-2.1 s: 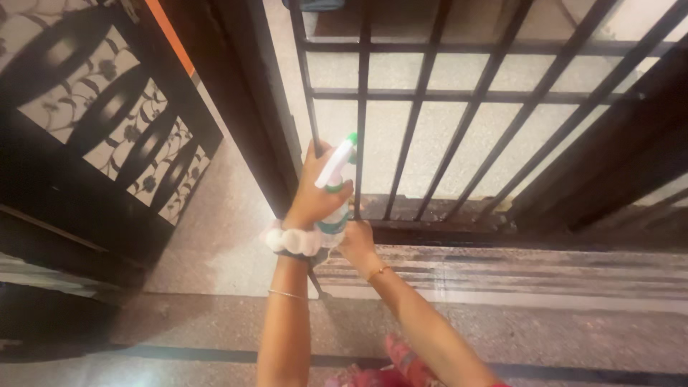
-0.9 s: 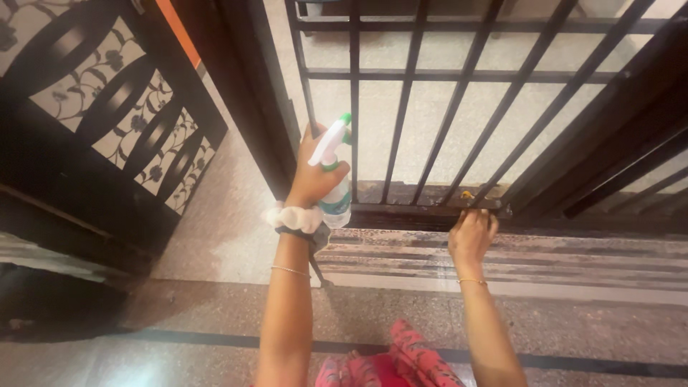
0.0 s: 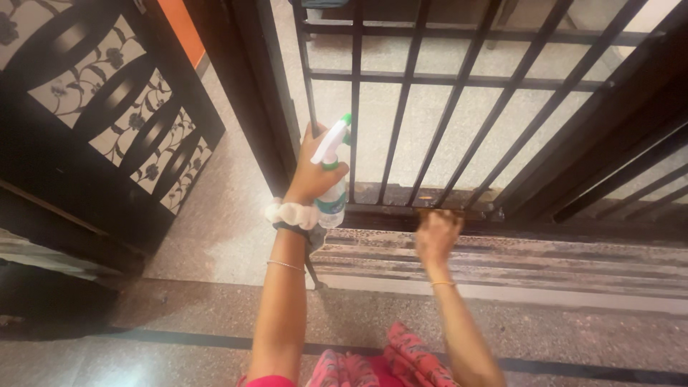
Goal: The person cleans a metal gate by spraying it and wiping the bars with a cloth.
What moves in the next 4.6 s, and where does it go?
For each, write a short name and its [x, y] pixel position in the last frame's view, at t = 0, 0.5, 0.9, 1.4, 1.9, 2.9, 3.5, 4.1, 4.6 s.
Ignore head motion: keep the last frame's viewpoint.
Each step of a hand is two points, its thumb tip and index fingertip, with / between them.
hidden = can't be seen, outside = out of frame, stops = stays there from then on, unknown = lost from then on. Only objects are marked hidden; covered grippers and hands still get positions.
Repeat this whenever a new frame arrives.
yellow cleaning cloth: [432, 209] [377, 209] [462, 210] [451, 206] [454, 209] [451, 209] [371, 200] [432, 207] [440, 209]
left hand: [342, 165]/[346, 134] [340, 162]/[343, 132] [340, 163]/[339, 134] [335, 160]/[328, 130] [329, 159]/[322, 132] [335, 154]/[328, 122] [329, 155]/[321, 124] stops
right hand: [423, 216]/[424, 226] [366, 216]/[362, 215] [453, 223]/[454, 219] [441, 220]/[448, 208] [451, 225]/[447, 216] [449, 226]/[445, 222] [355, 216]/[363, 207] [431, 227]/[424, 217] [435, 221]/[433, 223]

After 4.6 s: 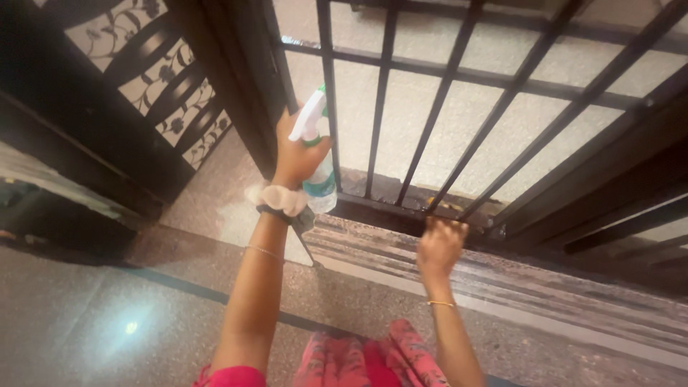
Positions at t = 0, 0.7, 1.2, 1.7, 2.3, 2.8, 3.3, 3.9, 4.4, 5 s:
yellow cleaning cloth: [440, 212] [406, 212] [455, 222] [467, 208] [464, 208] [351, 203] [384, 207] [439, 221] [348, 186] [404, 204]
right hand: [432, 223]/[430, 225] [400, 222]/[395, 216] [444, 231]/[455, 219] [444, 218]/[463, 199] [448, 220]/[451, 218] [344, 207]/[345, 198] [385, 217]/[376, 206] [434, 226]/[429, 219] [329, 205]/[325, 202] [402, 217]/[398, 208]

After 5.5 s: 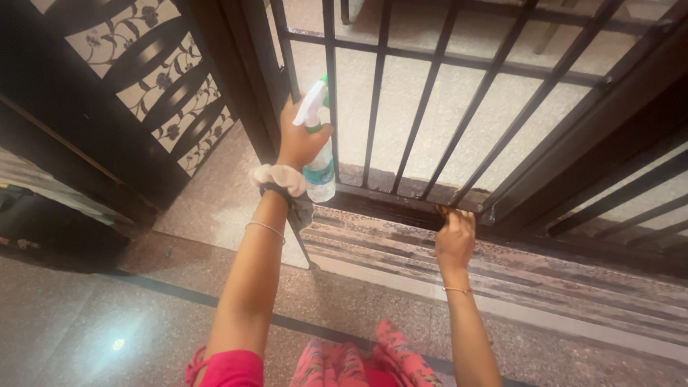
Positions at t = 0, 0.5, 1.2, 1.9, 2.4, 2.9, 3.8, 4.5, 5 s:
yellow cleaning cloth: [448, 212] [445, 217] [553, 100] [513, 120] [487, 165] [475, 191] [526, 110] [490, 157] [471, 181]
right hand: [453, 220]/[448, 209] [451, 224]/[451, 213] [527, 120]/[545, 101] [506, 122]/[516, 121] [485, 165]/[492, 160] [472, 187]/[482, 182] [517, 106]/[533, 103] [483, 153]/[489, 151] [466, 181]/[471, 180]

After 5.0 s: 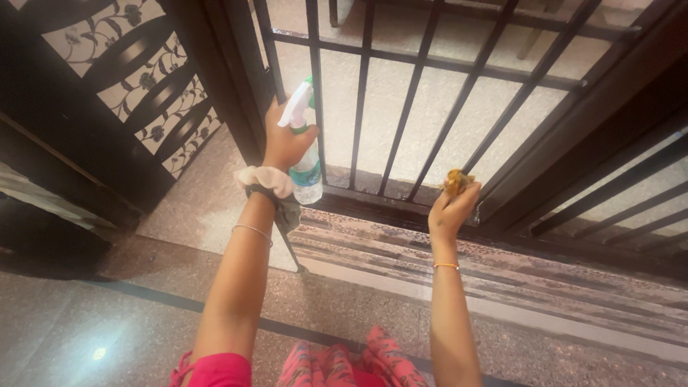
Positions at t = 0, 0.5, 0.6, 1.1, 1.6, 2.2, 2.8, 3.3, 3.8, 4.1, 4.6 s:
yellow cleaning cloth: [457, 182] [442, 200] [442, 200] [537, 192] [580, 112] [584, 96] [570, 111] [534, 143] [500, 176] [485, 191] [475, 200]
right hand: [452, 182]/[457, 180] [438, 202]/[450, 197] [439, 204]/[451, 197] [530, 190]/[557, 194] [568, 117]/[592, 98] [564, 98]/[603, 84] [548, 118]/[586, 103] [523, 141]/[551, 130] [492, 171]/[504, 165] [477, 188]/[492, 182] [466, 207]/[480, 192]

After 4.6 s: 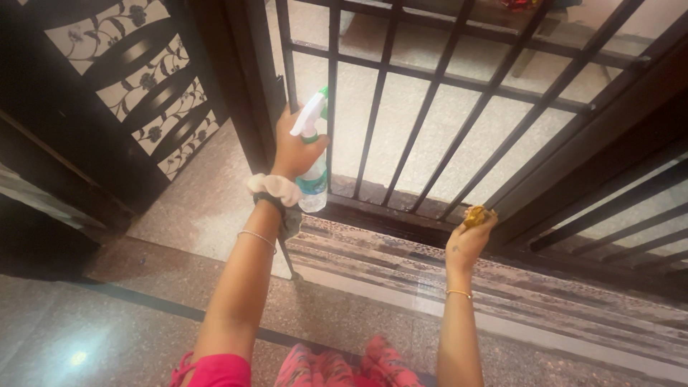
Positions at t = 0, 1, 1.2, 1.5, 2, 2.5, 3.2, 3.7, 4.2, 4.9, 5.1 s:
yellow cleaning cloth: [476, 216] [484, 229] [502, 175] [463, 135] [469, 116] [446, 156] [431, 179] [421, 194] [415, 203] [444, 125] [420, 106]
right hand: [468, 222]/[482, 208] [475, 233]/[488, 221] [484, 171]/[510, 154] [443, 135]/[470, 123] [459, 103]/[462, 108] [437, 146]/[440, 143] [424, 170]/[426, 173] [414, 186]/[418, 188] [408, 196]/[415, 197] [426, 125]/[452, 105] [404, 95]/[411, 94]

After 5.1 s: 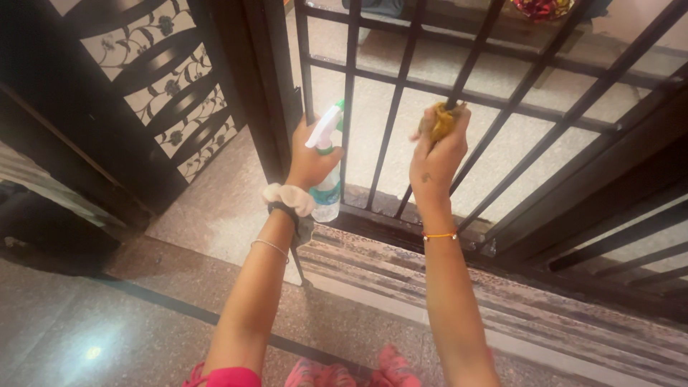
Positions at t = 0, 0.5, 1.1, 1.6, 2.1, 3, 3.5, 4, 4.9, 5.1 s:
yellow cleaning cloth: [442, 120] [439, 135] [429, 160] [417, 181] [410, 196] [414, 218] [389, 116] [400, 110] [390, 152] [387, 163]
right hand: [426, 110]/[433, 109] [425, 124]/[427, 125] [415, 149]/[415, 152] [408, 171]/[408, 173] [400, 188]/[404, 187] [401, 217]/[410, 206] [375, 119]/[401, 94] [384, 98]/[382, 104] [375, 142]/[376, 147] [372, 153]/[373, 159]

